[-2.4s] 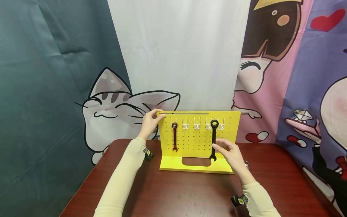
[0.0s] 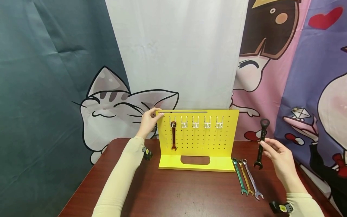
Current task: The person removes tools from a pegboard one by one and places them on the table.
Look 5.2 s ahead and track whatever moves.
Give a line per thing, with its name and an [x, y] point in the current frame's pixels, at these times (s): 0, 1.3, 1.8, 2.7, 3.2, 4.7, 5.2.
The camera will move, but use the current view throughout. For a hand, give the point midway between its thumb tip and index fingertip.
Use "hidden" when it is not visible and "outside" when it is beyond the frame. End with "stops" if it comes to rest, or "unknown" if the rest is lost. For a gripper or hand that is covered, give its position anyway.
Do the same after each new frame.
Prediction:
black wrench: [262, 143] [264, 148] [263, 155] [259, 168] [257, 174] stops
right hand: [263, 143] [265, 145] [263, 152] [258, 164] [256, 170] stops

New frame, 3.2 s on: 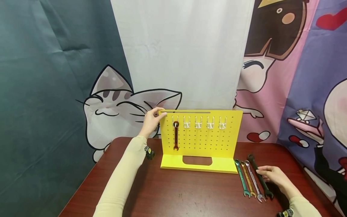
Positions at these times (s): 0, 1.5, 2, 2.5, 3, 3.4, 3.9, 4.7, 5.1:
right hand: [258, 172] [257, 173] [257, 174] [257, 174] [258, 175] [257, 175] [257, 175] [252, 161] [235, 149]

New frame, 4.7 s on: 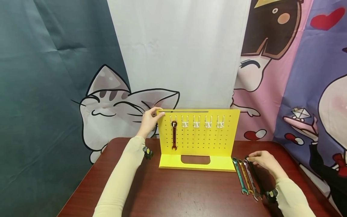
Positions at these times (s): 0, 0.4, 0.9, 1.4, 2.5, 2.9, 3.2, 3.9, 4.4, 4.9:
right hand: [249, 159] [233, 147] [218, 141] [202, 139] [182, 135] [177, 134] [174, 135] [173, 134] [173, 137] [172, 139]

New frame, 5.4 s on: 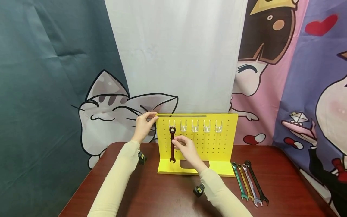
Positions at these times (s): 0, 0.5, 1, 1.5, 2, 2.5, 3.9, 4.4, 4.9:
red wrench: [172, 145] [182, 138] [213, 126] [238, 126] [257, 128] [263, 138] [266, 172] [266, 178] [265, 180]
right hand: [172, 141] [182, 134] [214, 122] [240, 121] [259, 123] [263, 130] [264, 164] [264, 169] unknown

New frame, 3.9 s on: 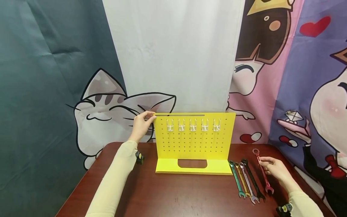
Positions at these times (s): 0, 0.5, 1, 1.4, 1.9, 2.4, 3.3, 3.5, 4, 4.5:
red wrench: [262, 170] [262, 175] [261, 178] [260, 179] stops

